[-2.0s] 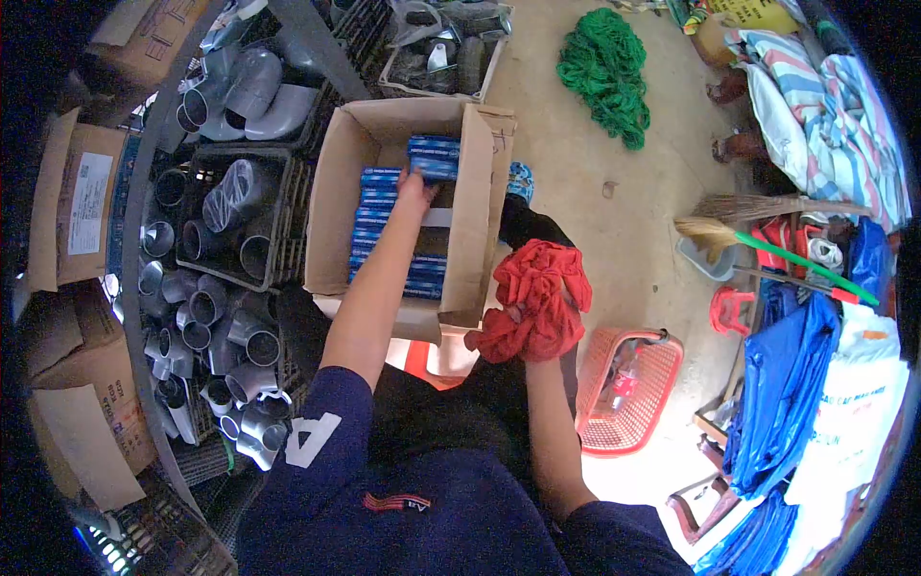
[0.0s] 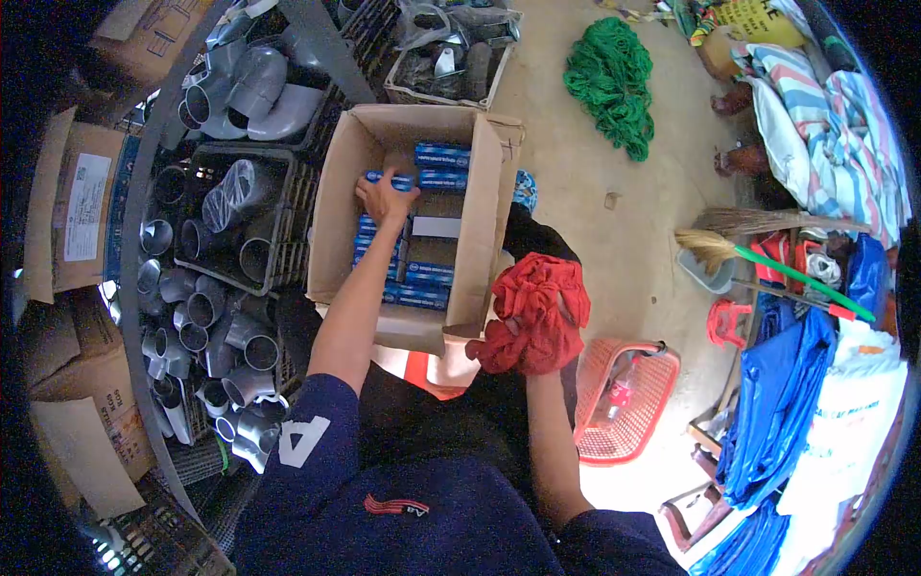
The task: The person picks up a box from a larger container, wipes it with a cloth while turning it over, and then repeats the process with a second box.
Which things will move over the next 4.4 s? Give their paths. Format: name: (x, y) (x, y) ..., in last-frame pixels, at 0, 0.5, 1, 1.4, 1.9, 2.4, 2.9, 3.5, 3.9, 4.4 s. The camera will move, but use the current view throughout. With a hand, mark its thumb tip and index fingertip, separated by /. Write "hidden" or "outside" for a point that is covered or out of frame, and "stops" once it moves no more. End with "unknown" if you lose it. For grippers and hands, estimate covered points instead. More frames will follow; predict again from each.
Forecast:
red cloth: hidden hidden (390, 407) (397, 426) (411, 436) (374, 490) (379, 507) (375, 504) (381, 529) (355, 541)
blue ball valve box: (390, 181) (382, 206) (313, 366) (316, 411) (307, 425) (321, 447) (308, 455) (294, 421) (322, 456) (299, 445)
left hand: (410, 190)/(393, 170) (344, 234)/(350, 201) (288, 421)/(269, 347) (286, 490)/(260, 375) (308, 514)/(245, 396) (394, 529)/(287, 443) (359, 539)/(229, 430) (249, 469)/(225, 391) (321, 507)/(244, 421) (253, 496)/(253, 406)

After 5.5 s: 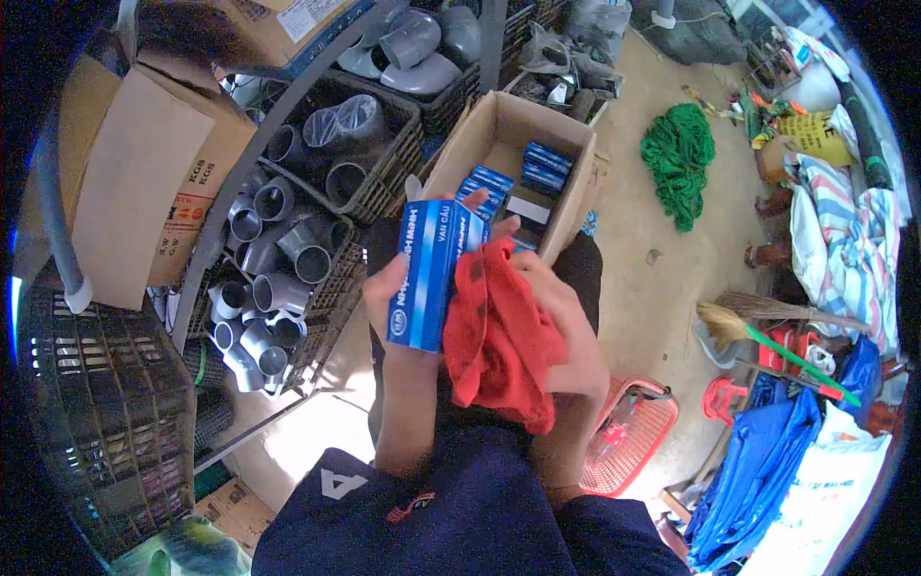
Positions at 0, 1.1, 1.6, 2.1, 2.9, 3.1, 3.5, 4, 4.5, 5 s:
red cloth: (499, 334) (621, 262) (622, 266) (636, 266) (617, 256) (618, 255) (577, 283) (593, 296) (576, 300) (537, 297)
blue ball valve box: (435, 274) (547, 285) (547, 295) (560, 300) (538, 291) (539, 288) (506, 278) (507, 296) (496, 287) (463, 277)
left hand: (402, 258)/(460, 195) (409, 361)/(413, 356) (447, 385)/(462, 370) (478, 385)/(492, 371) (477, 390)/(492, 380) (483, 384)/(477, 382) (444, 247)/(470, 204) (512, 296)/(497, 222) (506, 285)/(483, 221) (462, 257)/(447, 227)
right hand: (496, 371)/(490, 280) (580, 295)/(553, 249) (589, 304)/(555, 260) (605, 310)/(563, 255) (577, 302)/(548, 248) (575, 299)/(549, 250) (495, 306)/(514, 240) (551, 265)/(582, 225) (525, 277)/(558, 230) (486, 286)/(526, 224)

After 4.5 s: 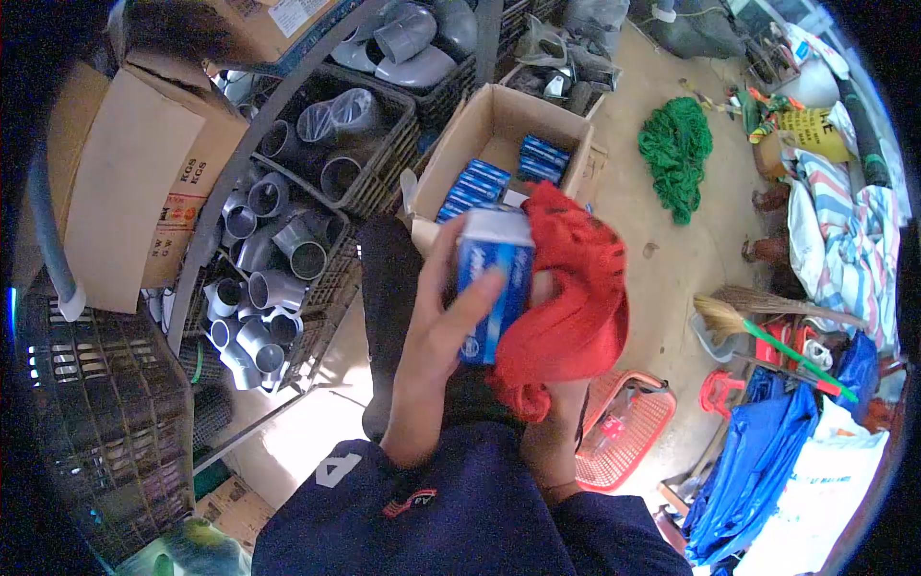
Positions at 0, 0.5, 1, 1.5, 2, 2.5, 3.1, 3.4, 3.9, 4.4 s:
red cloth: (576, 300) (536, 296) (606, 269) (469, 303) (463, 270) (489, 290) (535, 260) (537, 258) (520, 246) (510, 218)
blue ball valve box: (494, 285) (460, 275) (448, 292) (394, 262) (399, 252) (422, 265) (452, 282) (465, 282) (420, 297) (473, 315)
left hand: (504, 284)/(479, 218) (458, 255)/(443, 223) (390, 266)/(449, 234) (363, 256)/(427, 221) (363, 258)/(433, 216) unknown
right hand: (523, 276)/(557, 227) (483, 285)/(524, 221) (586, 282)/(623, 262) (453, 385)/(487, 223) (431, 337)/(489, 232) (458, 361)/(494, 206) (508, 287)/(552, 219) (500, 308)/(532, 230) (501, 287)/(543, 208) (475, 381)/(506, 224)

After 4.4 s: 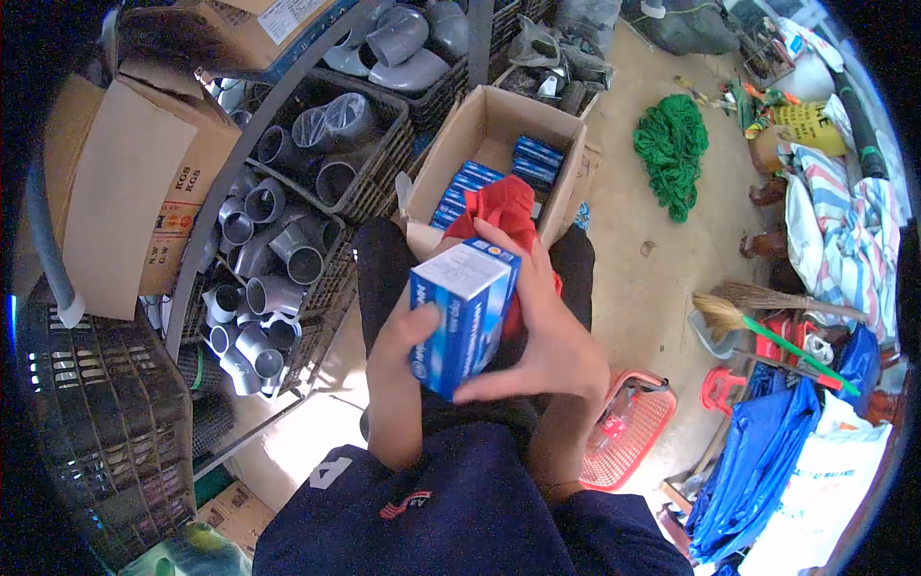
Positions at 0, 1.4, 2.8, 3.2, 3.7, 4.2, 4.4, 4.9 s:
red cloth: (499, 219) (438, 248) (469, 307) (400, 286) (353, 264) (325, 246) (324, 232) (336, 220)
blue ball valve box: (463, 317) (571, 280) (585, 265) (604, 248) (499, 165) (493, 137) (492, 133) (499, 132)
left hand: (412, 304)/(451, 253) (444, 259)/(417, 212) (472, 355)/(467, 266) (321, 309)/(365, 227) (286, 269)/(309, 221) (270, 251)/(286, 221) (270, 233)/(289, 212) (286, 216)/(301, 201)
right hand: (466, 382)/(494, 224) (599, 265)/(549, 211) (614, 280)/(584, 228) (661, 244)/(627, 216) (535, 160)/(494, 174) (517, 132)/(492, 142) (514, 128)/(491, 137) (519, 132)/(504, 131)

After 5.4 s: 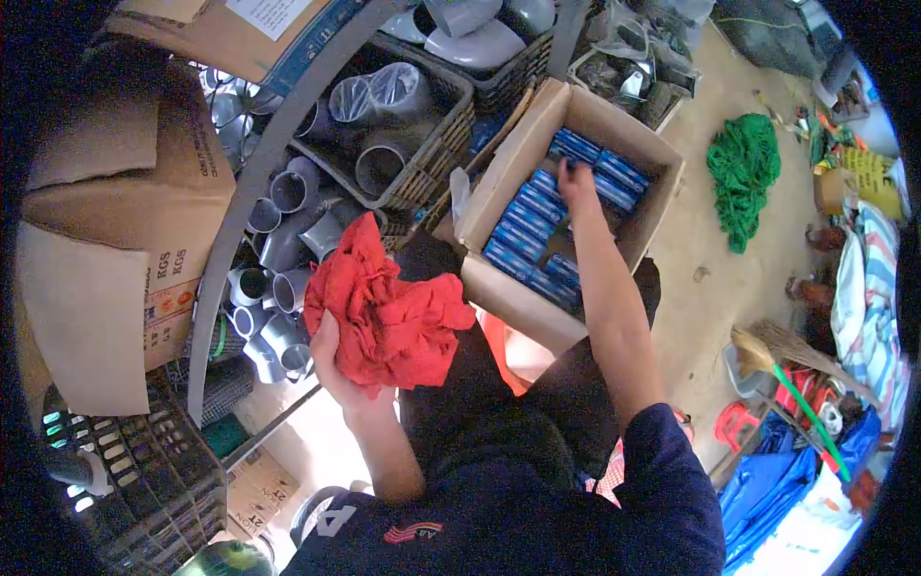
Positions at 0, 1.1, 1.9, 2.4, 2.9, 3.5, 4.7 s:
red cloth: (383, 310) (383, 338) (554, 433) (513, 462) (469, 435) (524, 496) (485, 462)
blue ball valve box: (576, 148) hidden (605, 236) stops
blue ball valve box: (551, 174) (581, 161) (665, 408) (628, 436) (602, 479) (592, 512) (580, 468)
left hand: (318, 320)/(338, 266) (323, 344)/(343, 286) (564, 453)/(531, 353) (528, 488)/(491, 395) (458, 477)/(424, 368) (516, 529)/(523, 460) (510, 503)/(465, 388)
right hand: (582, 159)/(574, 152) (583, 183)/(605, 151) (651, 461)/(718, 366) (612, 494)/(685, 391) (612, 510)/(648, 432) (623, 515)/(613, 466) (560, 500)/(608, 476)

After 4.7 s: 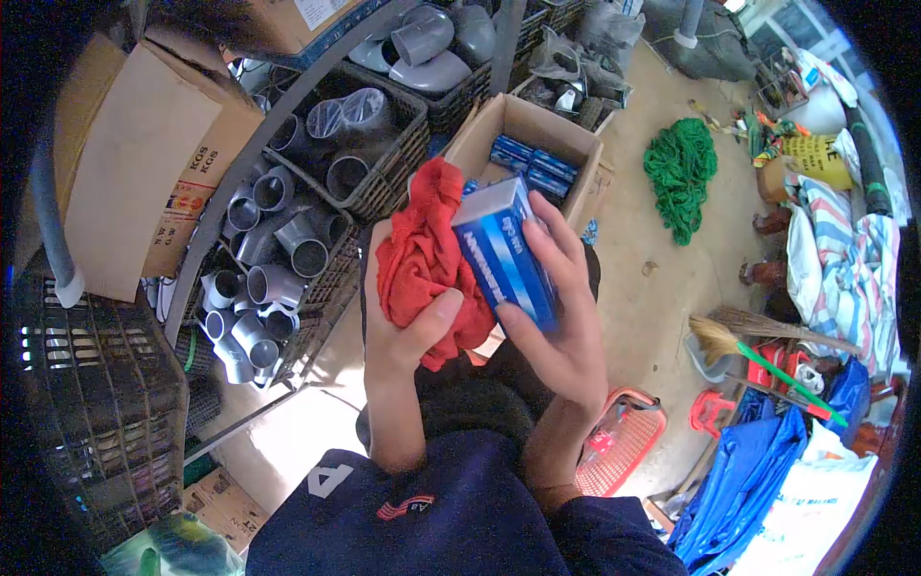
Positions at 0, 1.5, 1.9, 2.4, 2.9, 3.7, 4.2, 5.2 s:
red cloth: (429, 266) (432, 286) (446, 279) (463, 276) (453, 263) (467, 265) (486, 284) (495, 287)
blue ball valve box: (507, 256) (507, 292) (558, 296) (549, 296) (540, 303) (551, 290) (570, 289) (602, 275)
left hand: (452, 297)/(412, 211) (461, 333)/(439, 231) (455, 327)/(430, 228) (490, 319)/(443, 238) (490, 300)/(436, 233) (507, 301)/(463, 237) (528, 329)/(499, 255) (515, 323)/(491, 256)
right hand: (501, 308)/(522, 229) (512, 345)/(544, 229) (550, 310)/(566, 224) (518, 349)/(597, 220) (537, 305)/(576, 231) (545, 287)/(581, 227) (575, 275)/(611, 225) (626, 266)/(651, 233)

